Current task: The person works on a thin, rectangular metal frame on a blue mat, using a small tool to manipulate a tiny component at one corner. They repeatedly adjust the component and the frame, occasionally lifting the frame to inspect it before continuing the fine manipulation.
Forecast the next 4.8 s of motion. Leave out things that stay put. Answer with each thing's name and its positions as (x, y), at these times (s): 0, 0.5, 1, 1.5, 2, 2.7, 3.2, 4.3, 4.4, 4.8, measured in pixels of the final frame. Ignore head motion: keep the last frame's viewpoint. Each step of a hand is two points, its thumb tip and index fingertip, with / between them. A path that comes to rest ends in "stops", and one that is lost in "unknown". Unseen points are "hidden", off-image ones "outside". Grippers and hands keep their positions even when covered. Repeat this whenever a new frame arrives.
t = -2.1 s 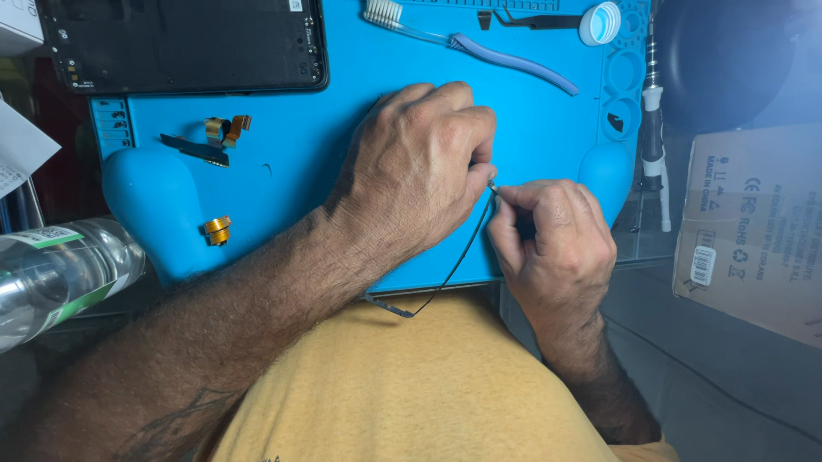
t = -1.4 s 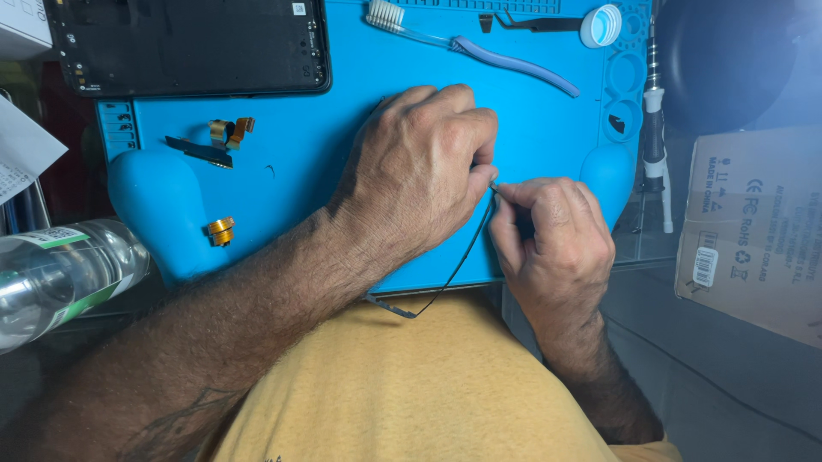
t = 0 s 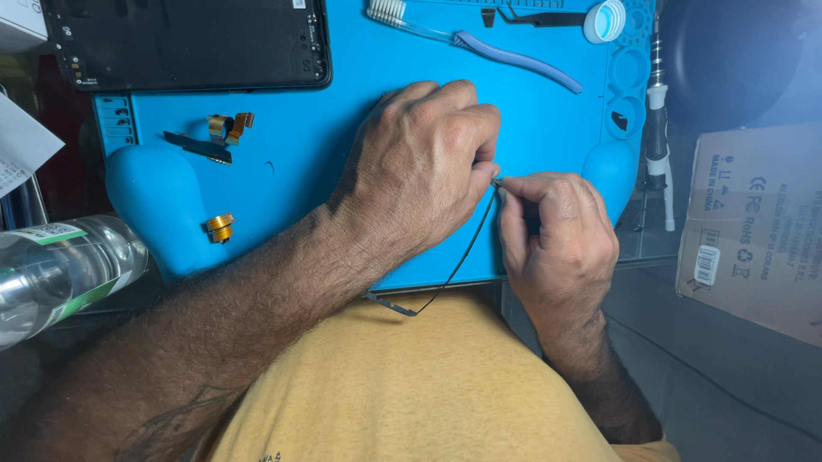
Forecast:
thin rectangular metal frame: (430, 235) (430, 236) (432, 236) (431, 235) (438, 244) (437, 246) (436, 247) (436, 246) (439, 249) (450, 253)
small metal-tipped tool: (500, 184) (500, 187) (502, 184) (507, 206) hidden hidden hidden hidden hidden hidden
left hand: (492, 164)/(473, 163) (494, 169)/(474, 164) (496, 168)/(476, 165) (498, 172)/(475, 167) (497, 176)/(489, 199) (503, 173)/(494, 194) (486, 163)/(484, 174) (482, 187)/(482, 175) (483, 192)/(480, 176) (464, 196)/(466, 184)
right hand: (512, 186)/(515, 191) (515, 188)/(517, 194) (510, 184)/(519, 197) (515, 206)/(518, 207) (519, 213)/(515, 215) (546, 218)/(514, 213) (533, 210)/(519, 220) (530, 219)/(513, 221) (530, 215)/(516, 223) (532, 210)/(520, 222)

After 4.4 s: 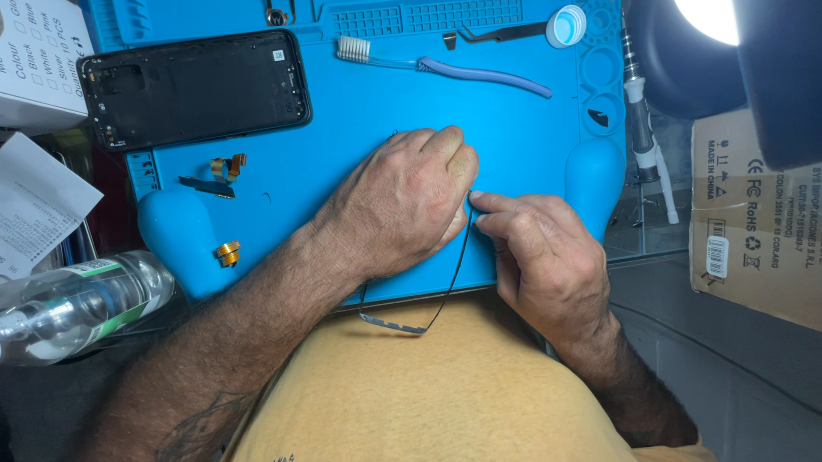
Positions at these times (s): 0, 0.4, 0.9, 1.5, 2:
thin rectangular metal frame: (419, 258) (427, 261) (426, 258) (424, 257) (458, 259)
small metal-tipped tool: hidden hidden hidden (502, 203) (485, 195)
left hand: (461, 201)/(453, 186) (440, 206)/(437, 195) (355, 124)/(348, 137) (425, 153)/(411, 173) (437, 167)/(429, 196)
right hand: (499, 219)/(485, 228) (500, 214)/(488, 226) (490, 219)/(485, 223) (510, 201)/(513, 199) (493, 194)/(498, 196)

